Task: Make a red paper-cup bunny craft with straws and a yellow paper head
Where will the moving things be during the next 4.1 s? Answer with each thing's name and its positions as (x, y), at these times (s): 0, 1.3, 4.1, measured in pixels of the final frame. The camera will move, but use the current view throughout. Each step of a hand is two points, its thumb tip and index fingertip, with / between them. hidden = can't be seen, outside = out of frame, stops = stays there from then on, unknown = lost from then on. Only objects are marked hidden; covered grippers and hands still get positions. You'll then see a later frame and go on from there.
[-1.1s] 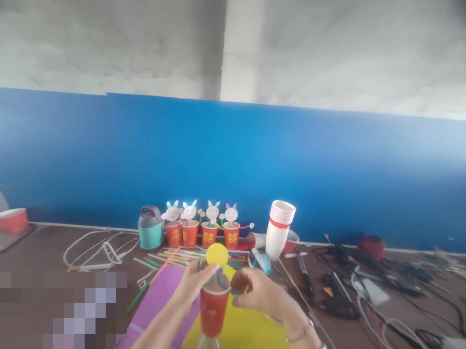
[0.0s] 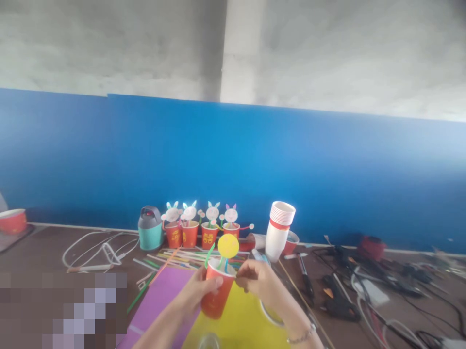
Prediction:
red paper cup with straws and yellow head: (217, 291) (198, 284) (185, 279)
large thin tape ring: (271, 313) (275, 304) (277, 290)
left hand: (224, 278)/(223, 270) (200, 266)/(188, 251) outside
right hand: (237, 282)/(239, 279) (274, 293)/(275, 296) (307, 300)/(295, 291)

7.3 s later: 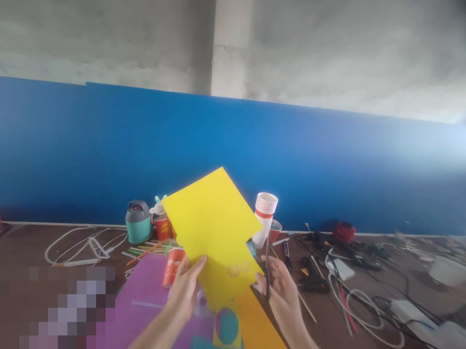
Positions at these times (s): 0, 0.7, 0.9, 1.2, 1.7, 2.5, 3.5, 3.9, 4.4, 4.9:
large yellow paper sheet: (213, 233) (223, 279) (206, 264) (196, 260) (212, 281) (211, 288) stops
black scissors: (267, 269) (262, 306) (255, 303) (256, 307) (258, 314) (258, 314) (258, 314) hidden hidden hidden
white marker with pink end: (267, 294) (267, 294) (267, 294) (267, 294) (263, 284) (255, 266) (255, 291) (255, 302) (261, 334) (262, 330)
yellow paper scrap with round hole: (227, 328) (227, 328) (227, 328) (223, 330) (245, 307) stops
left hand: (207, 255)/(204, 242) (209, 297)/(215, 282) (194, 280)/(195, 265) (182, 272)/(178, 257) (199, 289)/(195, 271) outside (222, 348)/(232, 348) outside outside outside
right hand: (257, 275)/(263, 261) (258, 308)/(252, 307) (263, 303)/(256, 291) (227, 347)/(223, 314) (255, 273)/(248, 275) (251, 266)/(247, 275) unknown

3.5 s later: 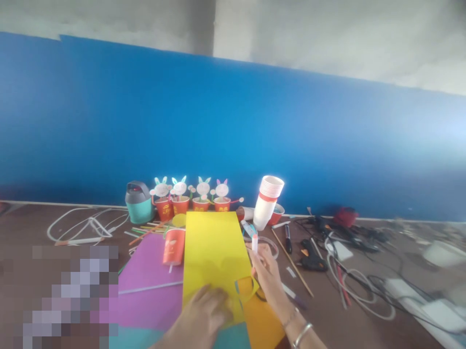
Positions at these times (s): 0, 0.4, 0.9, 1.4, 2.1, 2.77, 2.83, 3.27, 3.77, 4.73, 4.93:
white marker with pink end: (257, 270) (257, 280) (261, 307) (262, 303) stops

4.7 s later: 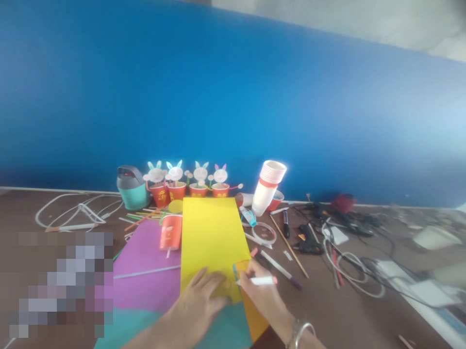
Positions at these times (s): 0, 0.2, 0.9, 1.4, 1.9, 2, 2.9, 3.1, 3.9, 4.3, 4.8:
right hand: (243, 273)/(250, 282) (245, 274)/(253, 282) (247, 281)/(254, 284) (247, 285)/(255, 287) (247, 283)/(255, 286) (246, 284)/(254, 287) (243, 279)/(252, 285) (242, 277)/(251, 284) (244, 277)/(253, 284) (246, 282)/(254, 284) (247, 269)/(256, 282)

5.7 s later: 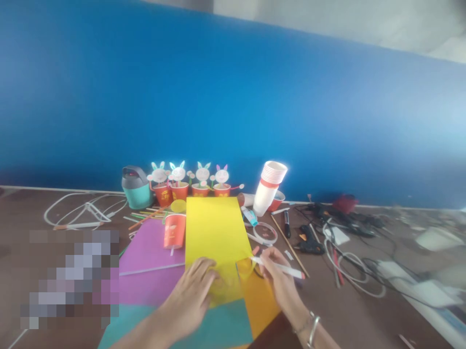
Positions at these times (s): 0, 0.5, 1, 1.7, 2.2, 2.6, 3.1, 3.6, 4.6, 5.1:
white marker with pink end: (278, 268) (241, 270) (242, 284) (238, 286) (238, 286) (237, 285) (236, 282) (237, 280) (239, 282) (241, 282)
right hand: (260, 254)/(264, 263) (229, 268)/(238, 275) (228, 284)/(238, 287) (226, 289)/(232, 291) (227, 291)/(231, 292) (223, 288)/(231, 290) (222, 281)/(232, 287) (221, 276)/(232, 284) (225, 278)/(234, 284) (227, 282)/(234, 285)

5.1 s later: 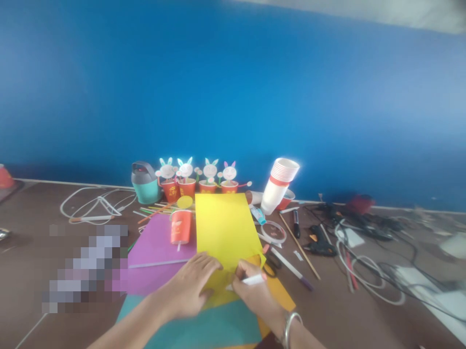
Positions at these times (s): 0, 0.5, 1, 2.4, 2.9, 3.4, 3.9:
white marker with pink end: (248, 281) (249, 282) (248, 284) (247, 281) (247, 284) (267, 260) (248, 278)
right hand: (234, 279)/(242, 283) (237, 282)/(243, 285) (237, 289)/(242, 288) (233, 281)/(241, 285) (234, 290)/(242, 287) (260, 249)/(270, 261) (232, 273)/(244, 278)

